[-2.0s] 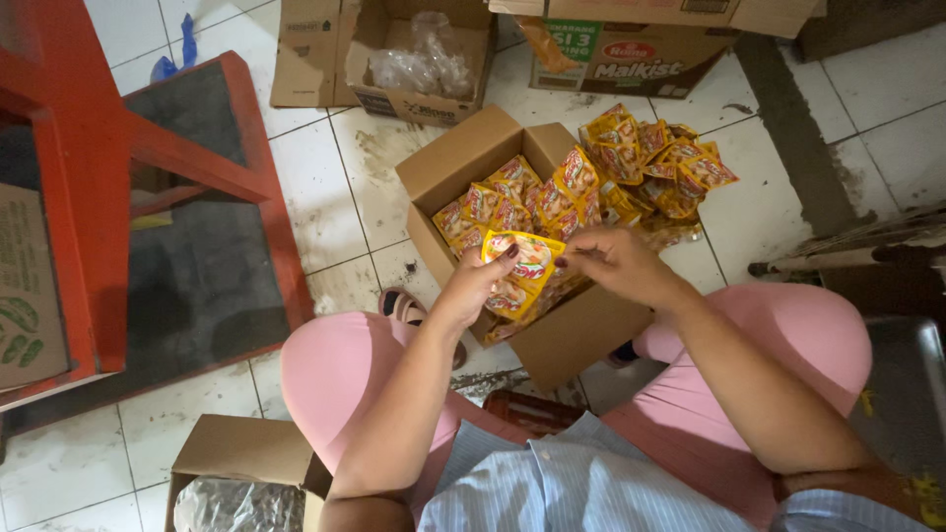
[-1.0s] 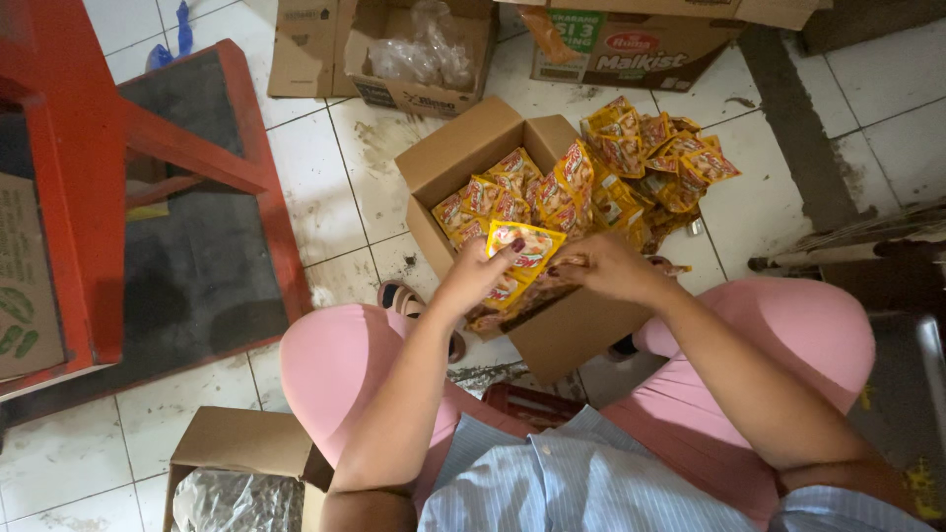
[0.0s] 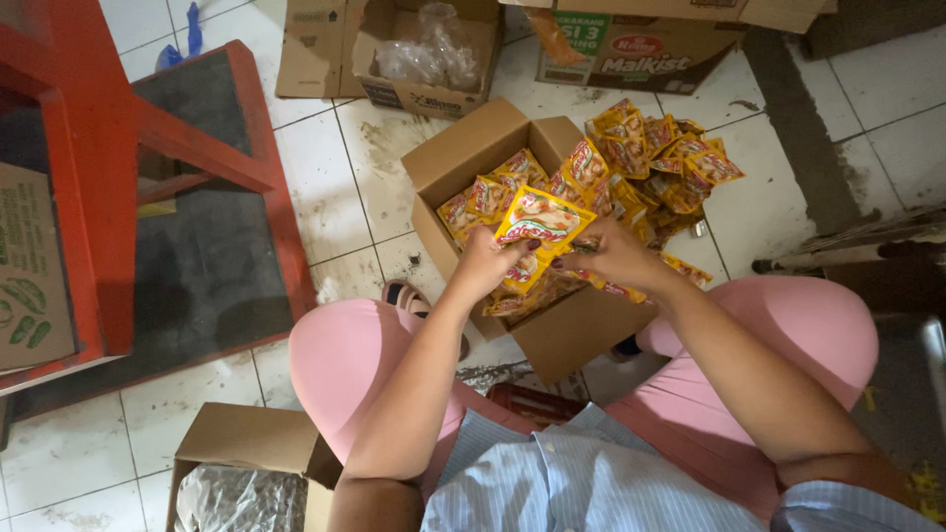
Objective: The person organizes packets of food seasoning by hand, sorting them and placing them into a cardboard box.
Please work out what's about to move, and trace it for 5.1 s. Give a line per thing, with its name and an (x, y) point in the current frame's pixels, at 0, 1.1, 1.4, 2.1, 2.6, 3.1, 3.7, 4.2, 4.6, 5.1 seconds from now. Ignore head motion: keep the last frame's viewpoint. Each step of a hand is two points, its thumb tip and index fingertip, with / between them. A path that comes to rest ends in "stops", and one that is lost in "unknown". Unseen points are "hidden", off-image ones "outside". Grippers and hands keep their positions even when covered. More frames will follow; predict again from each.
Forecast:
narrow strip of yellow seasoning packets: (544, 245) (529, 235) (534, 227) (534, 221) (545, 210) (603, 157) (671, 107) (925, 30) (796, 34) (686, 119)
wide sheet of yellow Masako seasoning packets: (482, 202) (482, 202) (482, 202) (482, 202) (482, 202) (482, 202) (535, 250) (519, 264) (461, 245) (473, 238)
left hand: (529, 244)/(529, 238) (522, 236)/(518, 227) (512, 267)/(521, 229) (518, 229)/(521, 215) (523, 228)/(530, 217) (567, 281)/(555, 228) (553, 284)/(555, 284) (479, 233)/(477, 214) (402, 200)/(395, 191) (435, 204)/(429, 194)
right hand: (567, 267)/(559, 247) (564, 271)/(559, 263) (588, 268)/(581, 258) (607, 232)/(599, 209) (559, 259)/(573, 195) (596, 188)/(595, 191) outside outside outside (727, 100)/(727, 94)

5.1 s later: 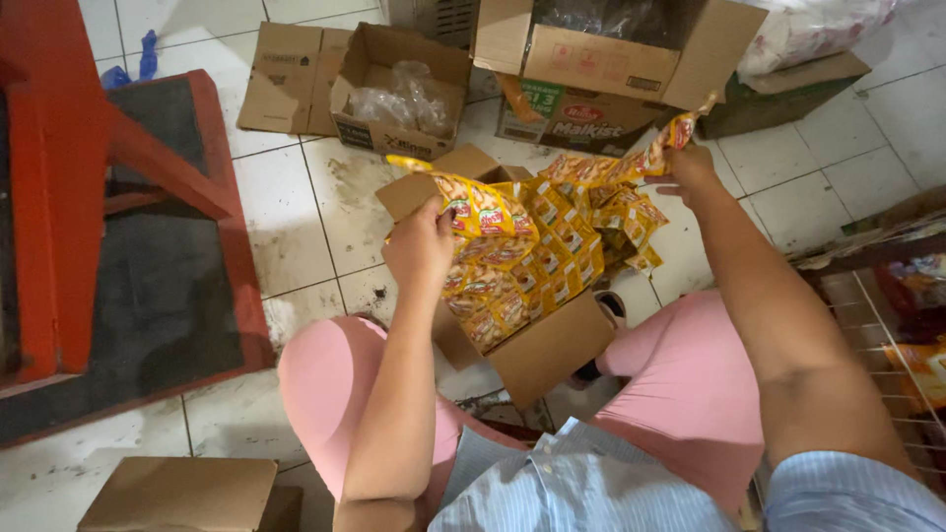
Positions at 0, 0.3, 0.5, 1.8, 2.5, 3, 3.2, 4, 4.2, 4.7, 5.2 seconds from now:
narrow strip of yellow seasoning packets: (636, 163) (615, 200) (639, 175) stops
wide sheet of yellow Masako seasoning packets: (503, 236) (502, 227) (511, 224) (571, 225) (564, 212) (547, 219) (544, 218) (537, 237) (539, 241) (563, 218) (554, 209)
left hand: (447, 214)/(440, 205) (458, 214)/(454, 204) (479, 230)/(475, 217) (472, 234)/(475, 225) (516, 253)/(506, 188) (532, 286)/(526, 273) (539, 280)/(528, 274) (521, 245)/(517, 248) (510, 246)/(493, 239) (462, 219)/(463, 214) (447, 206)/(447, 199)
right hand: (665, 150)/(663, 147) (633, 208)/(634, 201) (592, 218)/(582, 210) (610, 218)/(603, 212) (563, 258)/(556, 251) (547, 282)/(544, 280) (549, 275)/(546, 278) (548, 257)/(534, 240) (554, 256)/(545, 245) (596, 217)/(591, 198) (587, 208)/(583, 194)

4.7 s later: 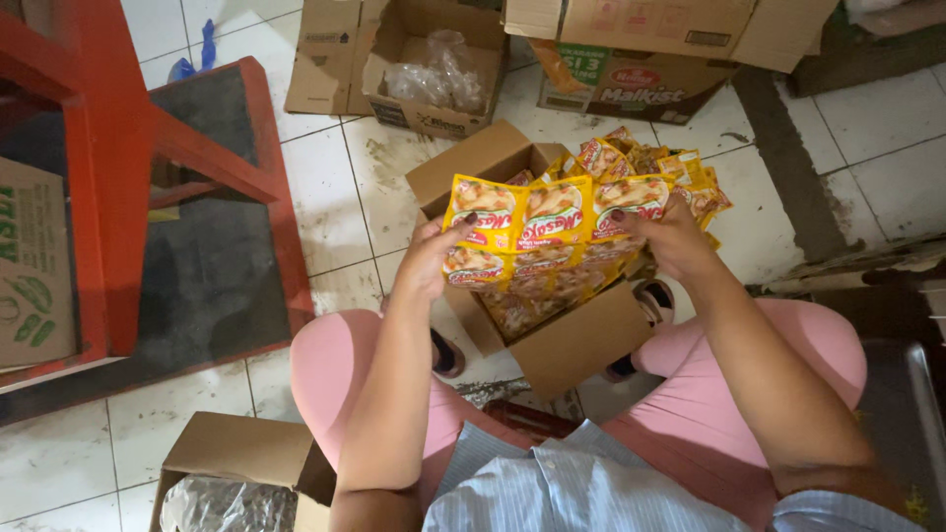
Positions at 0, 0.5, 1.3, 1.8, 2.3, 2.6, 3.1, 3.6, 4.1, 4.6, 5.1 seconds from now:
wide sheet of yellow Masako seasoning packets: (550, 236) (543, 225) (539, 251) (528, 274) (534, 266) (530, 262) (540, 243) (562, 232) (547, 244) stops
left hand: (471, 221)/(476, 214) (456, 207)/(458, 199) (536, 262)/(504, 195) (539, 265)/(498, 276) (522, 240)/(518, 256) (519, 239)/(499, 263) (470, 212)/(469, 204) (523, 279)/(490, 208) (548, 279)/(531, 271) (543, 269)/(546, 269) (524, 255)/(532, 247)
right hand: (619, 219)/(615, 197) (610, 208)/(608, 191) (585, 253)/(579, 237) (566, 266)/(559, 249) (578, 247)/(572, 229) (573, 272)/(563, 245) (586, 242)/(578, 221) (595, 231)/(593, 212) (571, 256)/(566, 241) (572, 251)/(571, 243) (587, 242)/(584, 211)

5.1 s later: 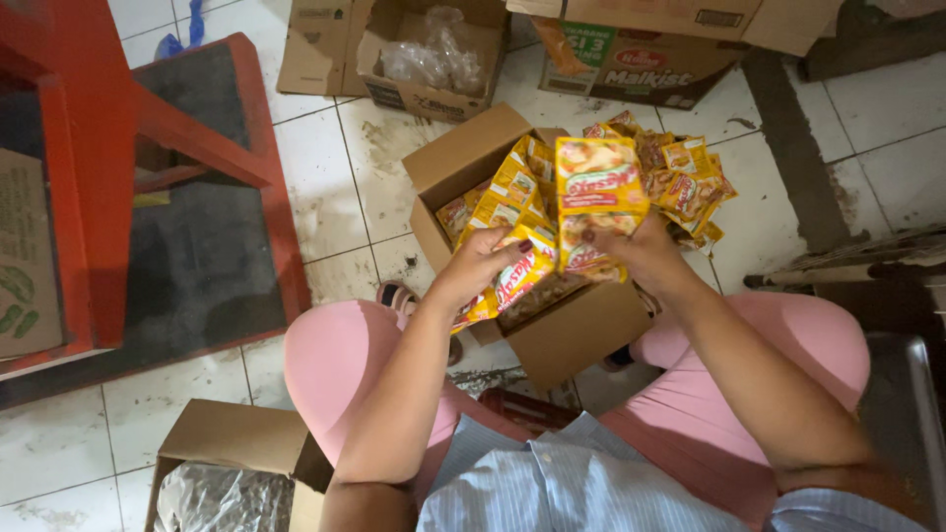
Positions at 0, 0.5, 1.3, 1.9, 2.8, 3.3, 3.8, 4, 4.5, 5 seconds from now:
wide sheet of yellow Masako seasoning packets: (550, 236) (519, 232) (528, 235) (530, 242) (530, 246) (532, 248) (505, 253) (513, 255) (518, 254) (520, 251)
left hand: (524, 248)/(533, 239) (479, 211)/(486, 213) (536, 271)/(506, 252) (539, 256)/(519, 261) (539, 262)/(517, 267) (532, 243)/(522, 249) (491, 215)/(486, 211) (515, 234)/(491, 184) (527, 259)/(507, 243) (531, 274)/(527, 256)
right hand: (589, 235)/(586, 202) (562, 254)/(561, 243) (570, 249)/(563, 237) (565, 250)/(557, 231) (568, 249)/(562, 230) (574, 232)/(571, 213) (568, 247)/(565, 249) (567, 238)/(560, 241) (581, 236)/(575, 236) (557, 270)/(554, 242)

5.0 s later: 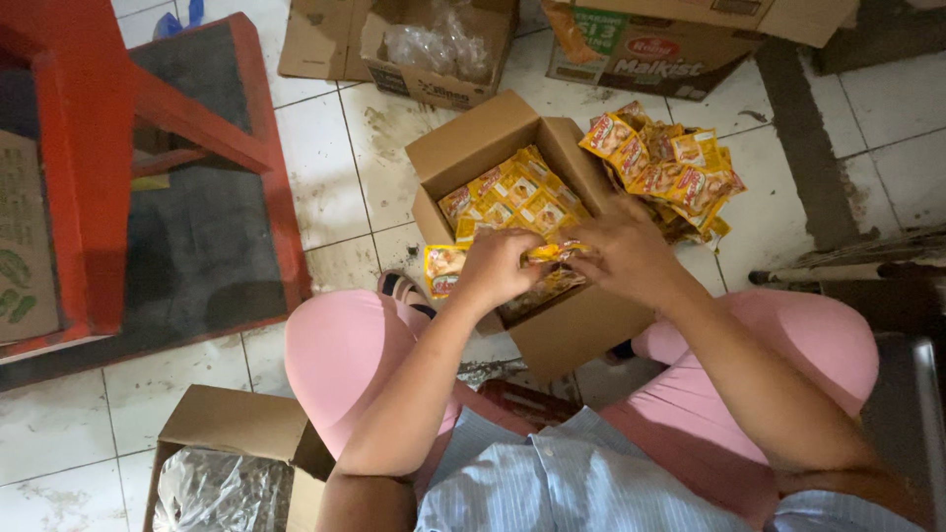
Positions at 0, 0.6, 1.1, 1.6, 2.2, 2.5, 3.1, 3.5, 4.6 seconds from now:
wide sheet of yellow Masako seasoning packets: (532, 244) (534, 262) (530, 276) (532, 252) (525, 241) (527, 243) (537, 237) (546, 251) (531, 247)
left hand: (543, 268)/(539, 249) (555, 287)/(552, 272) (555, 279)/(554, 274) (530, 241)/(532, 232) (519, 221)/(507, 209) (518, 236)/(510, 219) (530, 241)/(513, 191) (539, 263)/(535, 232) (530, 261)/(528, 241)
right hand: (570, 264)/(568, 236) (581, 286)/(575, 281) (581, 278)/(572, 280) (584, 260)/(573, 221) (574, 233)/(582, 207) (570, 248)/(568, 209) (591, 246)/(584, 233) (602, 262)/(590, 243) (569, 259)/(566, 198)

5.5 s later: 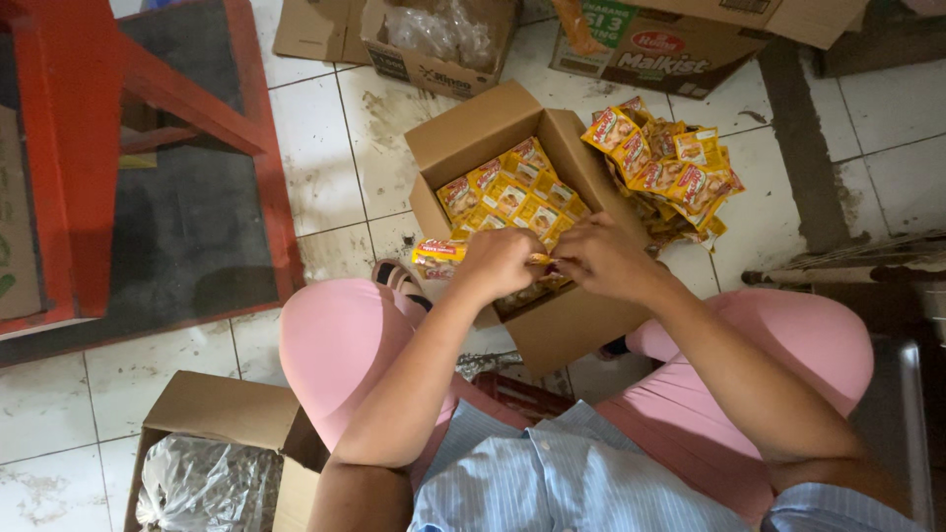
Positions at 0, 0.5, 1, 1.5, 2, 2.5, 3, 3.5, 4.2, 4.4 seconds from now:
wide sheet of yellow Masako seasoning packets: (523, 239) (524, 244) (522, 240) (522, 226) (560, 194) (583, 210) (575, 221) (557, 246) (548, 233) (547, 236)
left hand: (537, 273)/(539, 258) (540, 268)/(540, 253) (543, 264)/(542, 251) (551, 248)/(555, 203) (532, 214)/(495, 170) (493, 191)/(488, 185) (498, 204)/(508, 199) (486, 197)/(492, 203) (475, 196)/(485, 188) (473, 195)/(484, 192)
right hand: (565, 271)/(561, 263) (563, 268)/(556, 261) (565, 277)/(565, 251) (575, 262)/(570, 241) (616, 243)/(614, 238) (654, 254)/(643, 239) (649, 229)/(644, 202) (617, 261)/(615, 197) (612, 257)/(613, 228) (613, 253)/(611, 236)

